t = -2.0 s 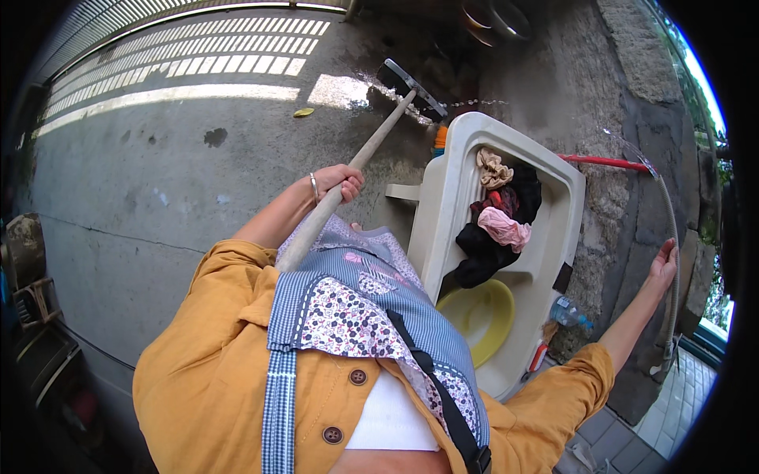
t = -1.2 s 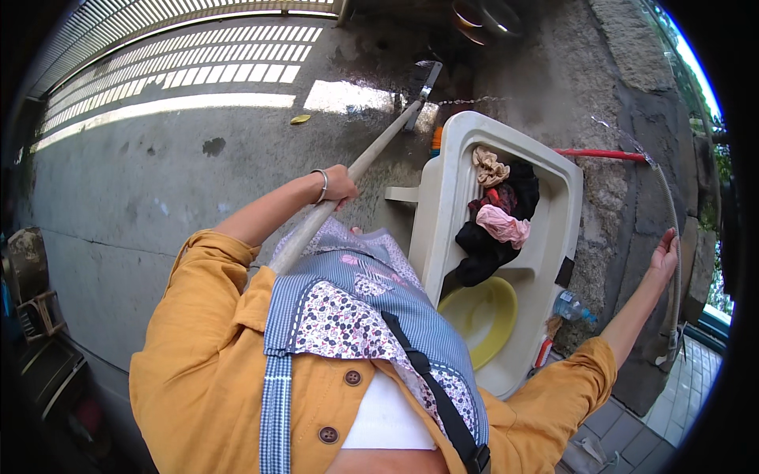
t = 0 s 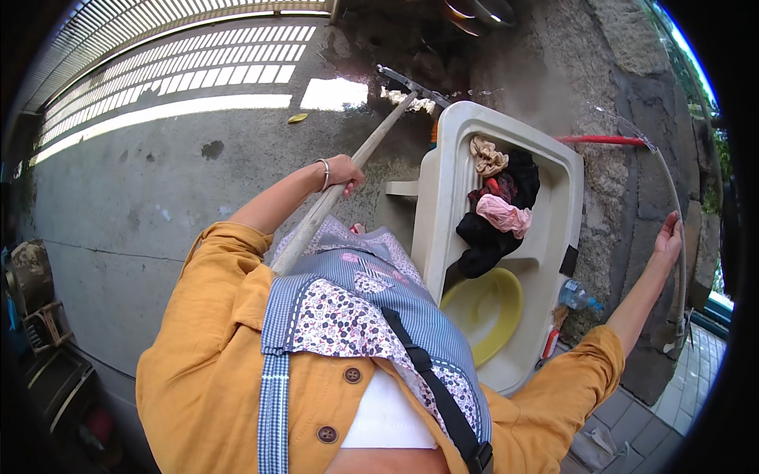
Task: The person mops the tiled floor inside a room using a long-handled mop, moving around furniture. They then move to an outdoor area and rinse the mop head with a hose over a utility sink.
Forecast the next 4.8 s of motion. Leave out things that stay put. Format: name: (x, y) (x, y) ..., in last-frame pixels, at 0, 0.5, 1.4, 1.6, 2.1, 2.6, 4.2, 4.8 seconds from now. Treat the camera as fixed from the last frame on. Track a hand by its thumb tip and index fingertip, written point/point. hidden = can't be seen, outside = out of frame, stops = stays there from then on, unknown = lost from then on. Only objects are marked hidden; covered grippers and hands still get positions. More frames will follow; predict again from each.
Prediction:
wooden-handled mop: (372, 143) (355, 158) (357, 157) (357, 156) (357, 157) (356, 157) (360, 164) (371, 163)
left hand: (360, 184)/(354, 182) (340, 198)/(337, 203) (338, 199)/(336, 204) (339, 199)/(335, 204) (343, 198)/(340, 201) (348, 191)/(340, 191) (352, 200)/(341, 197) (360, 202)/(353, 199)

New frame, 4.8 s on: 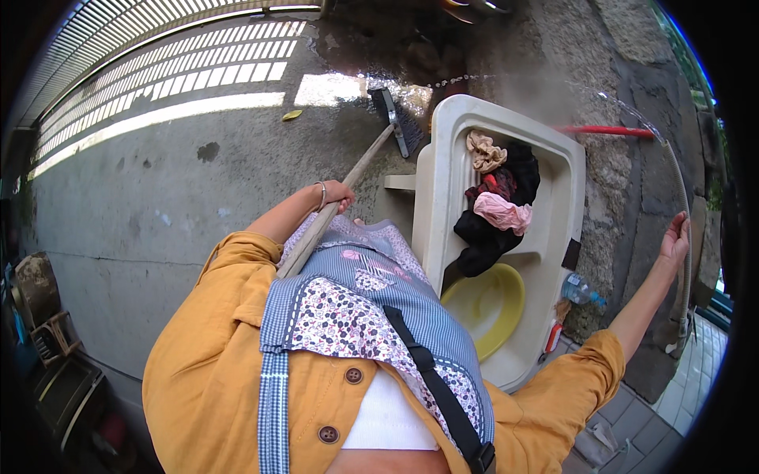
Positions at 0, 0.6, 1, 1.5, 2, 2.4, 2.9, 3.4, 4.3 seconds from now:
wooden-handled mop: (364, 161) (362, 146) (370, 113) (363, 137) (358, 141) (355, 145) stops
left hand: (355, 202)/(347, 199) (344, 187)/(339, 193) (344, 155)/(339, 147) (344, 184)/(335, 172) (332, 191)/(326, 188) (328, 198)/(325, 207) stops

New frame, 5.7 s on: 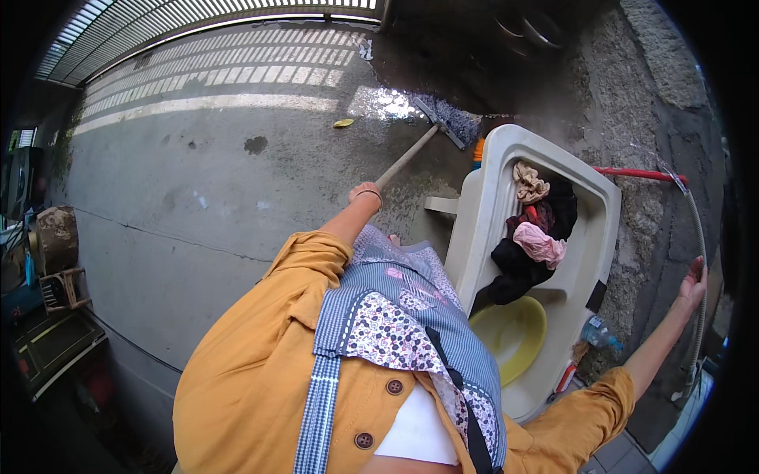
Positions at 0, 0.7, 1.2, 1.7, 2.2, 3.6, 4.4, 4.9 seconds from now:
wooden-handled mop: (401, 162) (404, 158) (414, 152) (421, 146) (401, 158) stops
left hand: (374, 197)/(371, 194) (366, 205)/(364, 208) (401, 183)/(388, 182) (408, 172)/(402, 173) (385, 191)/(372, 190) (379, 202)/(368, 200) stops

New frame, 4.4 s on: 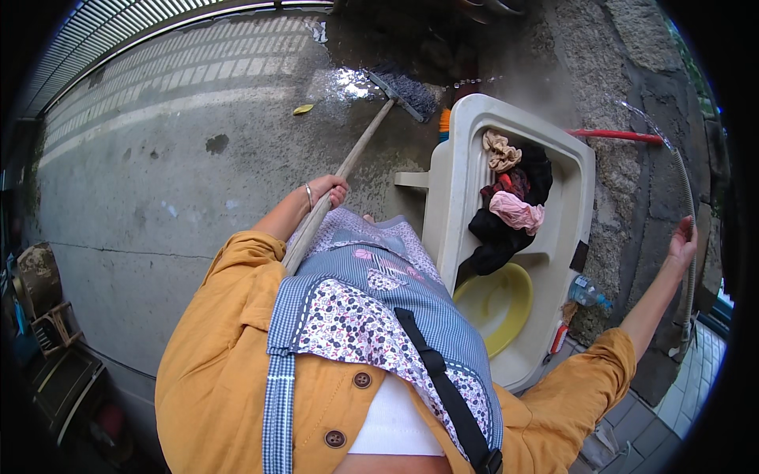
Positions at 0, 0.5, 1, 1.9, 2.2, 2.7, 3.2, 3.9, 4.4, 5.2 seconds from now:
left hand: (349, 186)/(336, 186) (348, 188)/(335, 187) (348, 188)/(335, 188) (345, 195)/(336, 194) (335, 201)/(331, 204) (330, 202)/(322, 209) (333, 202)/(330, 206) (327, 189)/(324, 192) (325, 195)/(317, 202) (323, 197)/(318, 204)

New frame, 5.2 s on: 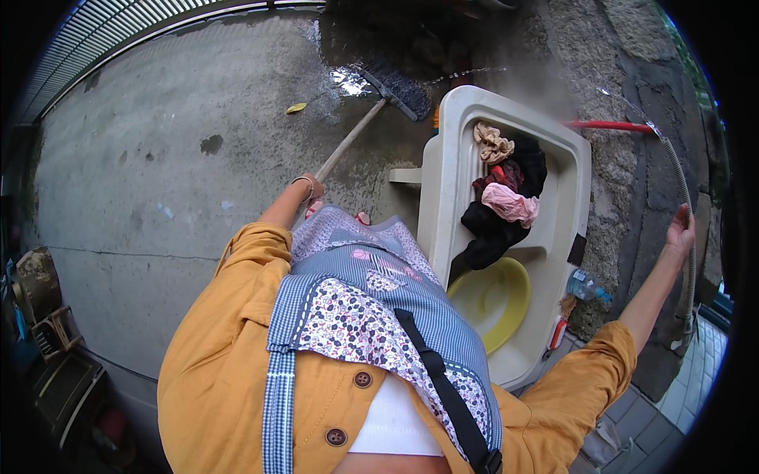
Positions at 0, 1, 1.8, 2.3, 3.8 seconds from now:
wooden-handled mop: (352, 135) (351, 134) (341, 131) (342, 130) (351, 154)

